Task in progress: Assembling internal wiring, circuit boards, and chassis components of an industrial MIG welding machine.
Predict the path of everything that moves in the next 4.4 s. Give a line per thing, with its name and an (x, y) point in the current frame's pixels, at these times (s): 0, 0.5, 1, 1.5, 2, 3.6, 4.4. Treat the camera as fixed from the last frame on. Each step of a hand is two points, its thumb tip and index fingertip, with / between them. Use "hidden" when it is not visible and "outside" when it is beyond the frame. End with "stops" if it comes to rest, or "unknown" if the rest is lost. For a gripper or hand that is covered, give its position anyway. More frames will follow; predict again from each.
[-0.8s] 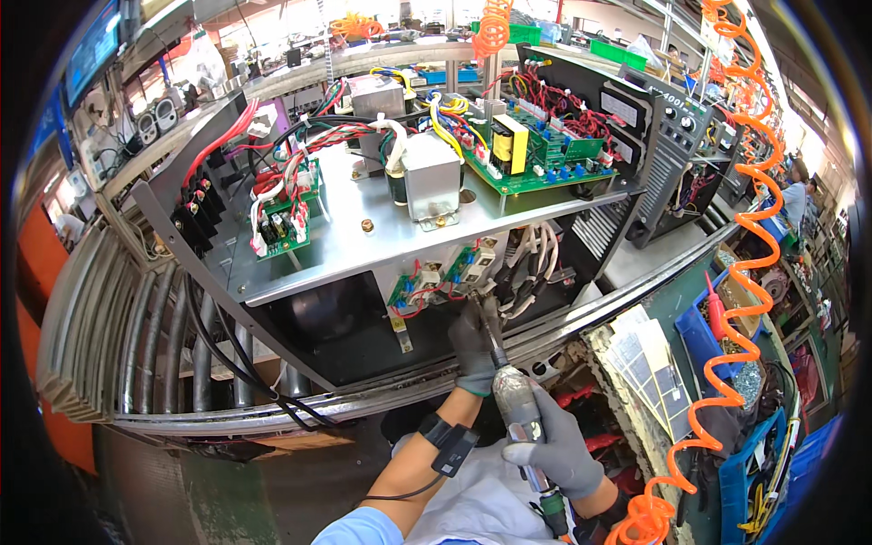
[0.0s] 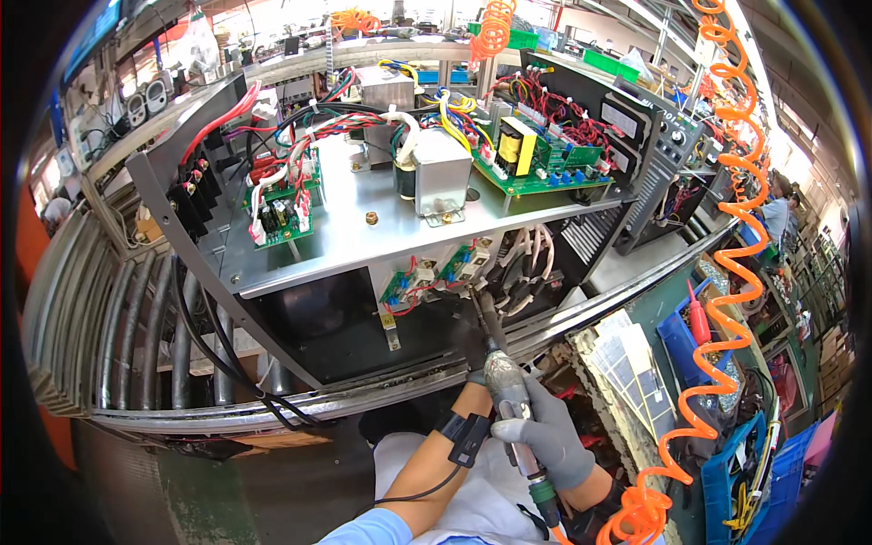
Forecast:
silver pneumatic screwdriver: (510, 391) (513, 393) (528, 382) (543, 369) (548, 360) (564, 365) (561, 374)
left hand: (497, 306)/(499, 308) (499, 305)/(500, 307) (503, 294)/(506, 298) (499, 292)/(499, 293) (502, 289)/(506, 286) (522, 314)/(519, 307) (538, 318)/(538, 322)
right hand: (502, 429)/(502, 375) (499, 432)/(511, 373) (522, 417)/(525, 366) (537, 418)/(557, 339) (549, 409)/(562, 332) (558, 411)/(570, 351) (550, 420)/(570, 346)

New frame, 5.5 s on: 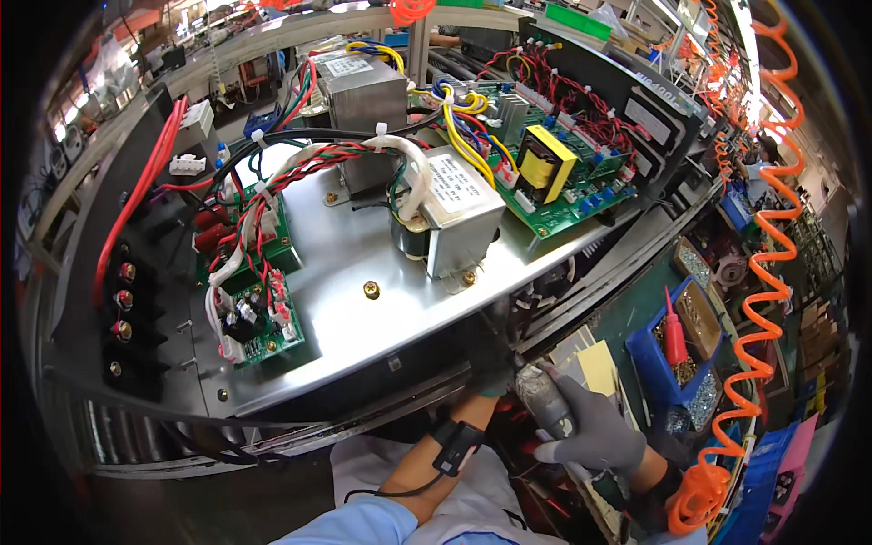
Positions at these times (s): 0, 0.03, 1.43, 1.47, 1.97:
silver pneumatic screwdriver: (545, 401) (543, 402) (520, 393) (518, 391) (528, 438)
left hand: (499, 302)/(503, 298) (497, 300)/(503, 298) (451, 348)/(453, 338) (449, 347)/(452, 339) (423, 326)/(431, 320)
right hand: (537, 456)/(547, 369) (536, 455)/(547, 366) (514, 439)/(530, 359) (512, 438)/(528, 359) (528, 485)/(534, 399)

